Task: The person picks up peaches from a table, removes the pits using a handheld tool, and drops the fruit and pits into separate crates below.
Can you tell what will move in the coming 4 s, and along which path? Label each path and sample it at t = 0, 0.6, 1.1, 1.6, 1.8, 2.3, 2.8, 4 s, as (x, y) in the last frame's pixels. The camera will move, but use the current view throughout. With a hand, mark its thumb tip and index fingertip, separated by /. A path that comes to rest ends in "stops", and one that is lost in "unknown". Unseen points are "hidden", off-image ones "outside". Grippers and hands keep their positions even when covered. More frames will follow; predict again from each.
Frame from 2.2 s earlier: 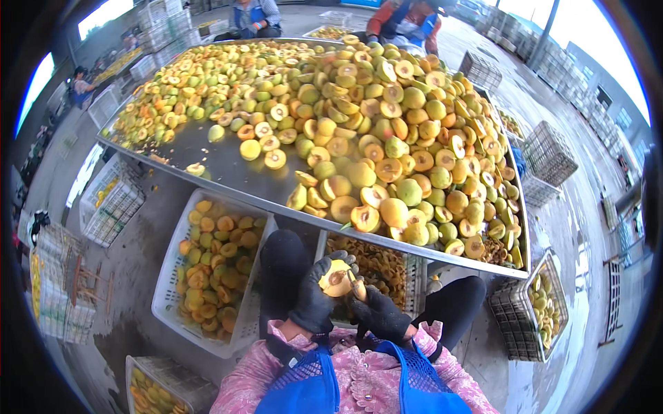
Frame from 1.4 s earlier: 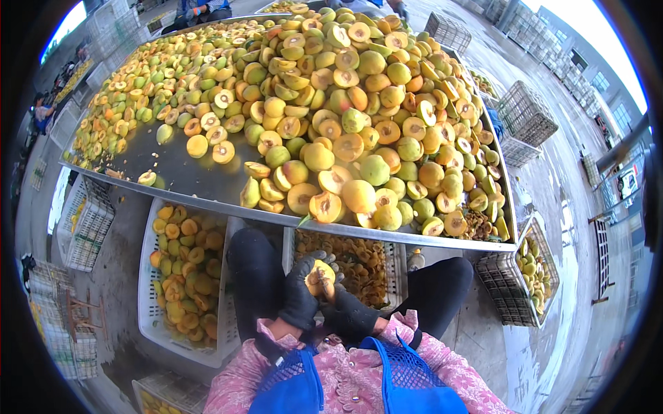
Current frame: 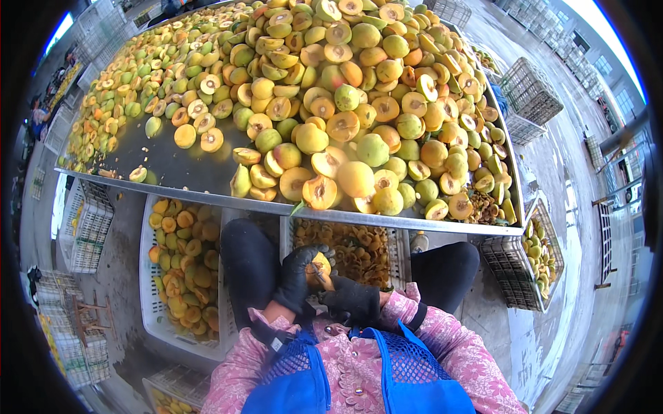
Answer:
wooden-handled pitting tool: (323, 277) (323, 277) (329, 275) (348, 265) (346, 264) (357, 259) (352, 260) (340, 263)
yellow-green peach half: (240, 181) (240, 181) (240, 181) (240, 181) (240, 181) (242, 180) (275, 220) (327, 259)
left hand: (311, 251)/(323, 251) (311, 249)/(325, 247) (321, 259)/(318, 250) (176, 249)/(168, 240) (199, 209)/(188, 200) (250, 190)/(235, 169) (267, 207)/(284, 204) (309, 240)/(328, 231)
right hand: (325, 305)/(316, 294) (321, 299)/(320, 299) (329, 294)/(320, 294) (344, 291)/(345, 291) (346, 293)/(346, 290) (352, 286)/(354, 286) (344, 282)/(341, 272) (334, 285)/(336, 264)

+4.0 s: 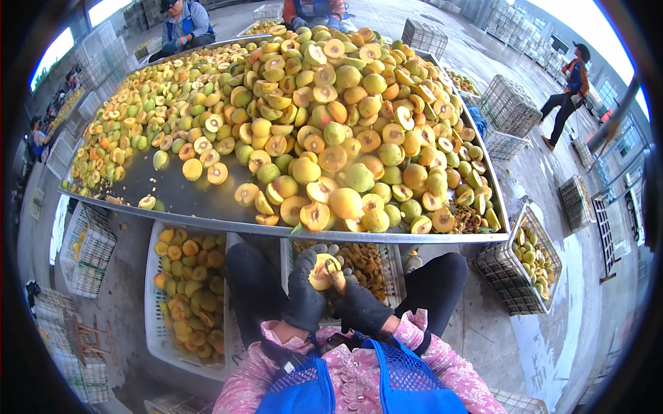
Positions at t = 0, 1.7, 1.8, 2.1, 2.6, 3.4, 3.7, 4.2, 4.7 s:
wooden-handled pitting tool: (337, 277) (313, 288) (315, 293) (317, 290) (315, 290) (316, 290) (312, 289) (339, 276) (342, 287)
yellow-green peach half: (324, 271) (309, 277) (312, 277) (312, 274) (312, 275) (315, 275) (309, 275) (288, 274) hidden
left hand: (308, 257)/(325, 250) (299, 265)/(309, 265) (303, 265)/(312, 265) (305, 264)/(314, 262) (303, 263)/(311, 262) (309, 261)/(316, 261) (299, 261)/(306, 265) (269, 260)/(281, 255) (195, 228)/(193, 222)
right hand: (332, 297)/(333, 279) (314, 318)/(317, 299) (312, 313)/(317, 300) (313, 307)/(314, 301) (315, 308)/(316, 302) (311, 311)/(310, 310) (310, 306)/(314, 302) (333, 292)/(338, 291) (337, 299)/(340, 301)

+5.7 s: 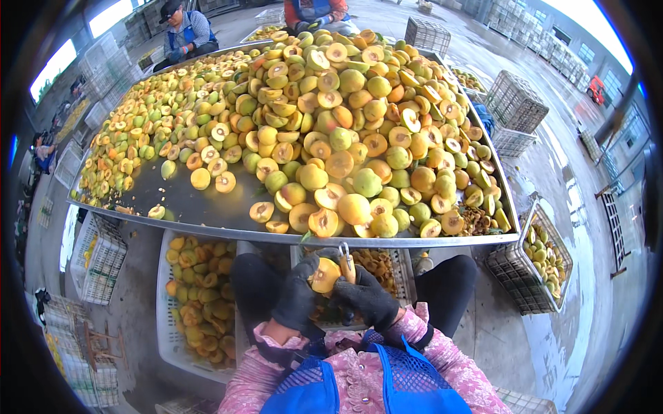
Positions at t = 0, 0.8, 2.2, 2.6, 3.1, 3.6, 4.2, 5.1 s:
wooden-handled pitting tool: (347, 266) (337, 290) (327, 297) (322, 294) (349, 277) (352, 283) (352, 276) (343, 292)
yellow peach half: (325, 274) (324, 283) (322, 288) (317, 287) (335, 281) (322, 284) (337, 291) (330, 283)
left hand: (324, 270)/(332, 259) (321, 269)/(331, 262) (314, 272)/(325, 277) (304, 269)/(318, 273) (329, 281)/(333, 268) (318, 280)/(327, 269) (336, 279)/(343, 273) (318, 268)/(335, 263)
right hand: (336, 283)/(331, 275) (336, 310)/(333, 287) (333, 314)/(329, 301) (324, 311)/(329, 296) (331, 292)/(339, 286) (340, 298)/(343, 294) (340, 292)/(340, 289) (335, 310)/(341, 301)

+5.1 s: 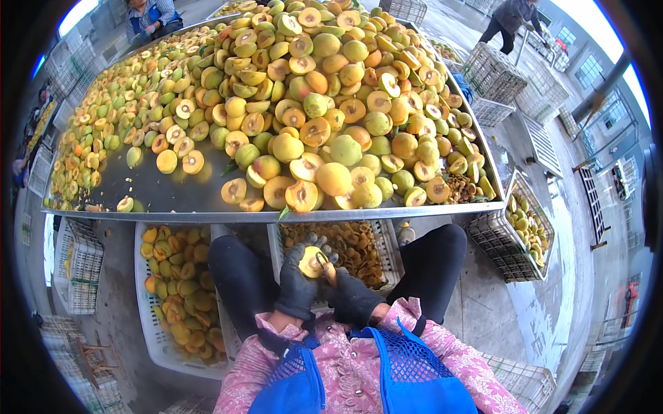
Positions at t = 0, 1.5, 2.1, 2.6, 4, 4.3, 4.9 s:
yellow peach half: (313, 262) (315, 264) (181, 282) hidden hidden hidden hidden
yellow peach half: (234, 190) (234, 190) (234, 190) (233, 191) (314, 260) (317, 261) (320, 262)
left hand: (299, 246)/(316, 239) (308, 247)/(319, 245) (178, 268)/(177, 258) (234, 193)/(227, 176) (295, 240)/(319, 233) (297, 242)/(318, 237) (313, 245)/(326, 244)
right hand: (322, 291)/(327, 280) (318, 297)/(316, 296) (334, 286)/(336, 285) (350, 303)/(348, 298) (327, 290)/(327, 273) (323, 297)/(319, 275) (325, 300)/(317, 291)

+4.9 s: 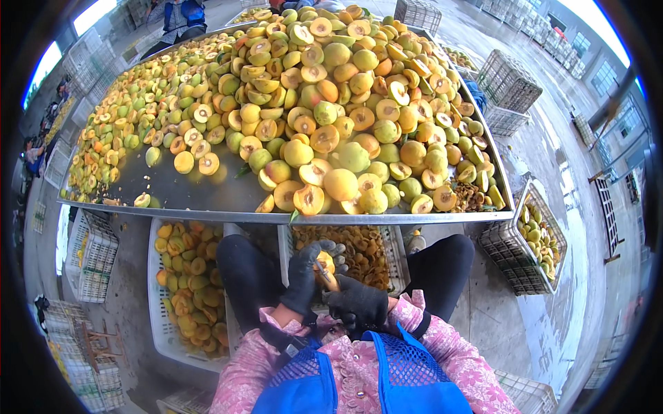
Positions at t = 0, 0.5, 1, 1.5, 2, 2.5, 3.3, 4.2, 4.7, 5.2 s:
wooden-handled pitting tool: (327, 277) (330, 276) (349, 271) (344, 277) (351, 269) (339, 268) (337, 268) (333, 281) (348, 280) (353, 278)
yellow peach half: (324, 264) (327, 264) (225, 262) hidden hidden hidden hidden hidden hidden hidden
orange-yellow peach half: (265, 205) (265, 205) (265, 205) (267, 199) (266, 198) (314, 244) (325, 259) (328, 259) hidden hidden
left hand: (319, 247)/(332, 247) (317, 247)/(334, 248) (211, 249)/(224, 243) (274, 208)/(258, 202) (266, 199)/(260, 190) (309, 243)/(315, 228) (311, 237)/(331, 236) (320, 240)/(333, 241) (207, 235)/(196, 229) (316, 206)/(303, 191)
right hand: (326, 300)/(320, 292) (336, 288)/(329, 292) (345, 288)/(343, 285) (342, 290)/(347, 288) (345, 285)/(348, 284) (336, 290)/(332, 281) (334, 293)/(338, 281) (334, 300)/(327, 301) (349, 295)/(355, 288) (351, 291)/(354, 285)

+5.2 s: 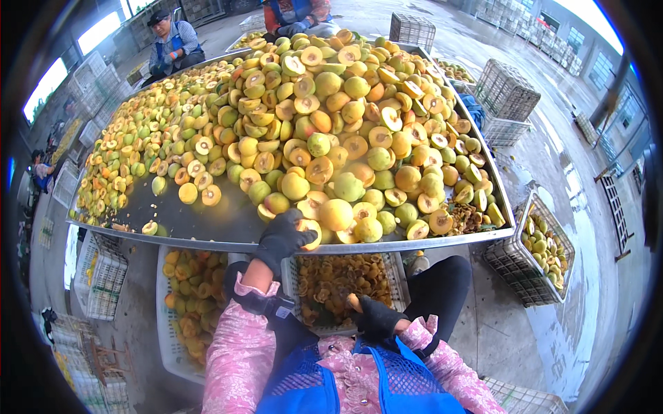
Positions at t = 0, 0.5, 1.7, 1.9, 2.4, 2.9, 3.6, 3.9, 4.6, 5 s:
wooden-handled pitting tool: (353, 302) (340, 292) (332, 292) (329, 292) (326, 295) (324, 291) (317, 309) (351, 291) (356, 291) (352, 287)
orange peach half: (308, 234) (312, 265) (328, 282) (327, 280) (322, 285) (318, 281) (318, 285) (307, 295) hidden hidden
yellow peach half: (266, 213) (266, 213) (266, 213) (266, 213) (266, 213) (266, 213) (266, 213) (266, 213) (264, 210) (276, 239)
left hand: (314, 235)/(302, 220) (314, 266)/(320, 254) (320, 263)/(337, 263) (317, 265)/(331, 262) (314, 270)/(328, 269) (303, 268)/(318, 262) (316, 270)/(330, 268) (307, 275)/(311, 267) (275, 215)/(262, 207) (276, 245)/(280, 223)
right hand: (352, 314)/(355, 308) (336, 312)/(335, 307) (332, 318)/(333, 301) (331, 315)/(324, 287) (333, 316)/(321, 288) (329, 315)/(320, 286) (326, 319)/(321, 322) (347, 307)/(347, 310) (351, 305)/(354, 311) (346, 304)/(347, 301)

